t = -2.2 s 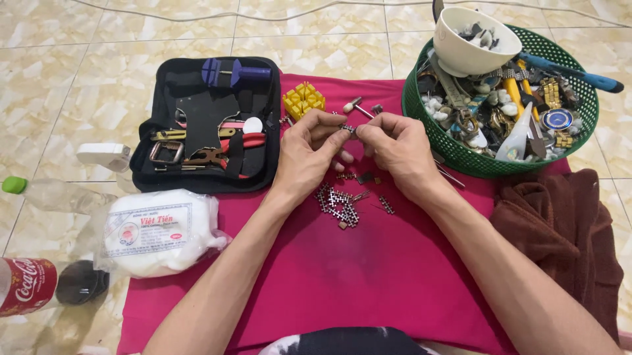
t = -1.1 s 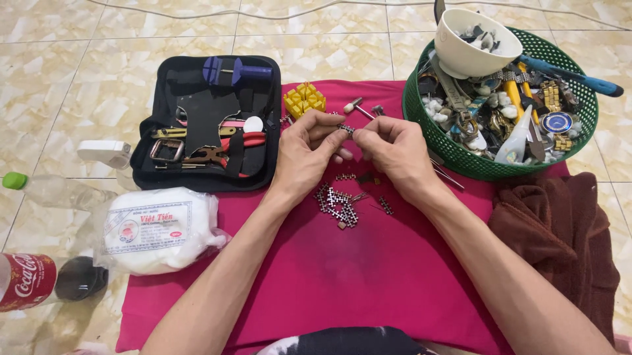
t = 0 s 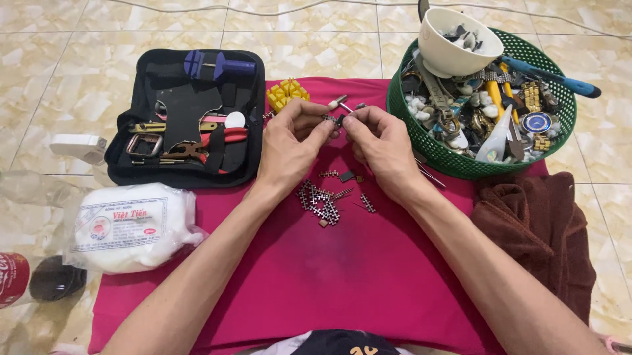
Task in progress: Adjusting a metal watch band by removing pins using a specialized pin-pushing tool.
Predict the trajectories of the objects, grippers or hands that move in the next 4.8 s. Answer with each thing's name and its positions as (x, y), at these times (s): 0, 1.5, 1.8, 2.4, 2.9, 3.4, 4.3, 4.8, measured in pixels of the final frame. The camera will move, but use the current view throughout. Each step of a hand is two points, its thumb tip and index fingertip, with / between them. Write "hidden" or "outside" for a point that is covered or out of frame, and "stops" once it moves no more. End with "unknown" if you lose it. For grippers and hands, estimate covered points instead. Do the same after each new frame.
right hand: (346, 122)/(343, 124) (341, 129)/(340, 135) stops

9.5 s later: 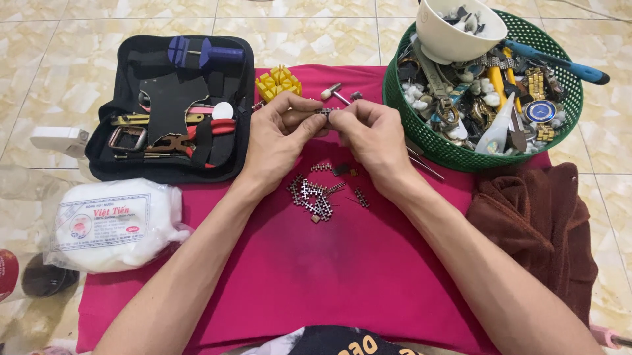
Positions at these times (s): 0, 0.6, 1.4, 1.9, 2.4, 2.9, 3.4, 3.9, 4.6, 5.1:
right hand: (329, 118)/(335, 130) (340, 112)/(339, 123) (330, 115)/(333, 125) (330, 115)/(335, 126) (339, 113)/(339, 126) (338, 109)/(338, 122) (340, 108)/(341, 122) (340, 108)/(341, 121) (329, 116)/(336, 129) (337, 111)/(340, 123)

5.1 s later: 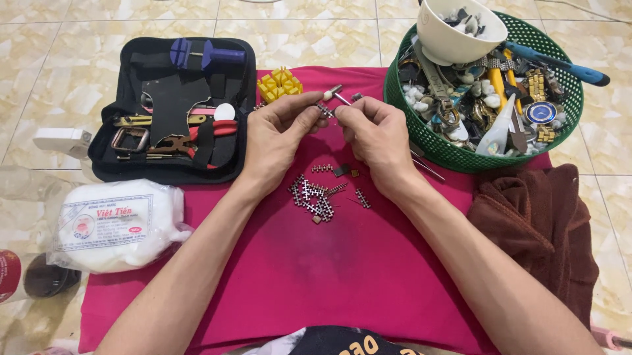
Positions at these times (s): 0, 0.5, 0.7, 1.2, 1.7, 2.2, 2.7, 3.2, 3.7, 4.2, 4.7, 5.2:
left hand: (318, 108)/(321, 91) (320, 111)/(328, 98) (318, 110)/(329, 97) (322, 111)/(331, 96) (326, 115)/(335, 98) (335, 131)/(332, 100) (332, 130)/(334, 100) (331, 128)/(337, 103) (331, 127)/(337, 101) (327, 127)/(334, 105) stops
right hand: (338, 112)/(341, 124) (323, 122)/(325, 130) (327, 120)/(328, 129) (336, 116)/(336, 126) (335, 115)/(335, 124) (337, 117)/(337, 126) (332, 119)/(335, 129) (338, 116)/(339, 127) (336, 116)/(337, 126) (340, 115)/(340, 126) stops

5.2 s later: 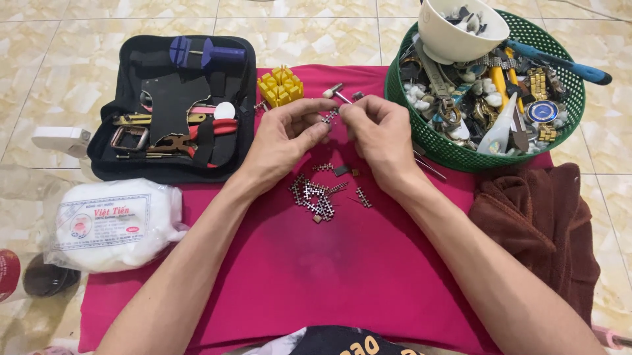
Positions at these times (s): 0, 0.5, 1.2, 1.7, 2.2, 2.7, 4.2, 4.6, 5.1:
right hand: (344, 111)/(342, 124) (340, 112)/(340, 124) (341, 114)/(341, 124) (344, 112)/(342, 122) (343, 111)/(343, 121) (344, 115)/(344, 125) (341, 111)/(342, 124) (329, 117)/(332, 127) (337, 111)/(339, 124)

